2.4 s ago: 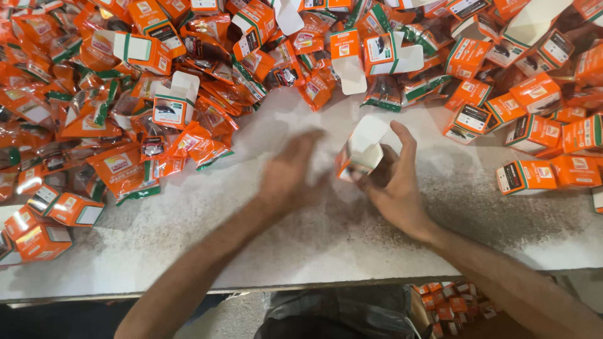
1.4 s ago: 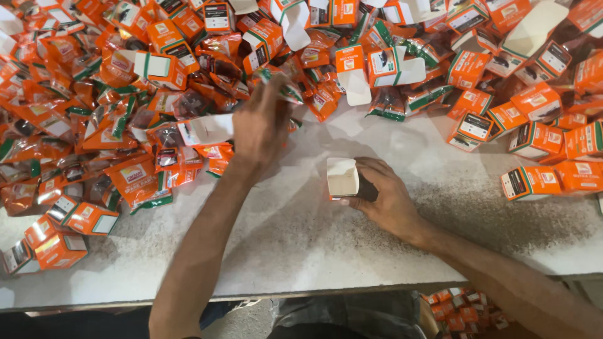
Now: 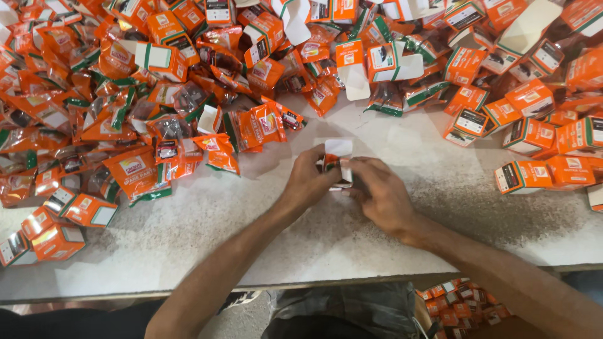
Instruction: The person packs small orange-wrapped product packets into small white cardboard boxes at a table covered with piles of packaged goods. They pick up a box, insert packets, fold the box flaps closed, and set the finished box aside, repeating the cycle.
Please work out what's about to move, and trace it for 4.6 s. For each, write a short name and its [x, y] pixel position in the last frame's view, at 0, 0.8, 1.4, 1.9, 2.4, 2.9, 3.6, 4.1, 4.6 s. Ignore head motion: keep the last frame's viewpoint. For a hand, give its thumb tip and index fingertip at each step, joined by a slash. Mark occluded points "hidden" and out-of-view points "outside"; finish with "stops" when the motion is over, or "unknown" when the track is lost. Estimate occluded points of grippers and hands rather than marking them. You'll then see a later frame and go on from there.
small orange carton: [338, 164] [341, 178] [343, 175] [441, 118] stops
small orange carton: [351, 66] [351, 66] [351, 66] [365, 54] [342, 169] [348, 180] [330, 173] [330, 177] [335, 180]
small orange carton: [388, 63] [388, 63] [388, 63] [390, 77] [401, 127] stops
orange plastic packet: [259, 124] [259, 124] [259, 124] [259, 124] [265, 128] [334, 179] [332, 175] hidden hidden
left hand: [340, 169]/[342, 154] [339, 196]/[344, 171] [331, 193]/[340, 181] [351, 66]/[360, 36] [261, 140]/[268, 112] [325, 199]/[334, 179] [332, 165]/[330, 164] [324, 168]/[320, 166] [331, 187]/[332, 175]
right hand: [349, 191]/[349, 163] [353, 194]/[361, 168] [353, 191]/[352, 173] [374, 164]/[400, 124] [348, 182]/[352, 146] [353, 197]/[344, 166] [338, 198]/[342, 164] [339, 198]/[338, 177] [338, 195]/[347, 162]

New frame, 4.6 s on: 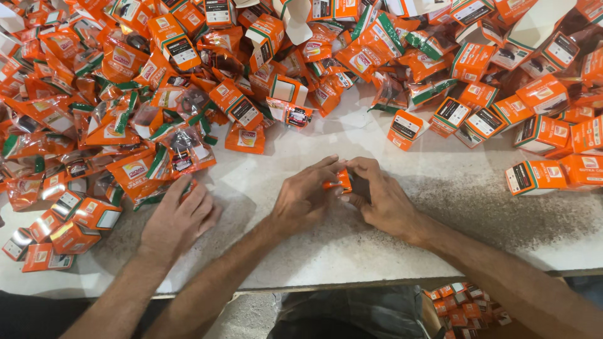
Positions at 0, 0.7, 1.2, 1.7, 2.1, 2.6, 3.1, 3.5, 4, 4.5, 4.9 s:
small orange carton: [339, 181] [457, 160] [483, 159] stops
small orange carton: [406, 129] [406, 129] [388, 172] [354, 173] [368, 183] [357, 177] [345, 176] [350, 176] [354, 181] [386, 150] [422, 120]
small orange carton: [287, 90] [287, 90] [287, 90] [287, 90] [287, 90] [287, 90] [287, 90] [287, 90] [287, 90] [305, 129] [366, 158]
orange plastic packet: [290, 113] [290, 113] [290, 113] [316, 123] [356, 183] [355, 172] [345, 170] hidden hidden hidden hidden
left hand: [335, 189]/[336, 177] [391, 170]/[392, 127] [352, 175]/[351, 153] [308, 128]/[312, 113] [336, 193]/[351, 169] [342, 176]/[323, 144] [345, 180]/[340, 168] [339, 171]/[345, 148] [348, 195]/[349, 183] [323, 185]/[342, 156] [342, 191]/[345, 155]
right hand: [343, 197]/[352, 163] [431, 163]/[448, 133] [380, 195]/[379, 151] [355, 196]/[361, 159] [359, 198]/[359, 168] [352, 200]/[358, 166] [358, 195]/[352, 165] [359, 195]/[356, 172] [361, 196]/[362, 170] [375, 170]/[377, 141] [350, 184]/[358, 150]

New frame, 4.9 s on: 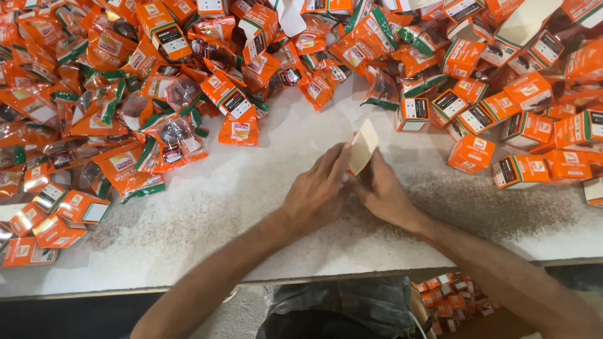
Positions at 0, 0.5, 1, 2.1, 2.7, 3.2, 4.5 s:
small orange carton: [360, 149] [342, 164] [356, 178] [336, 168] [343, 170] [344, 170] [447, 83]
small orange carton: [227, 96] [233, 99] [248, 114] [248, 114] [248, 114] [248, 114] [356, 150]
orange plastic packet: [239, 131] [275, 119] [348, 175] [329, 163] hidden hidden hidden
orange plastic packet: [317, 90] [317, 90] [317, 90] [317, 90] [317, 90] [317, 90] [334, 72]
left hand: [334, 184]/[337, 149] [275, 125]/[243, 83] [333, 179]/[342, 170] [337, 167]/[332, 164] [331, 170]/[342, 152] [330, 185]/[338, 175] [337, 86]/[335, 69]
right hand: [342, 177]/[350, 144] [337, 184]/[349, 146] [345, 191]/[344, 155] [344, 189]/[340, 158] [345, 188]/[348, 168] [341, 187]/[356, 159] [348, 169]/[364, 136]

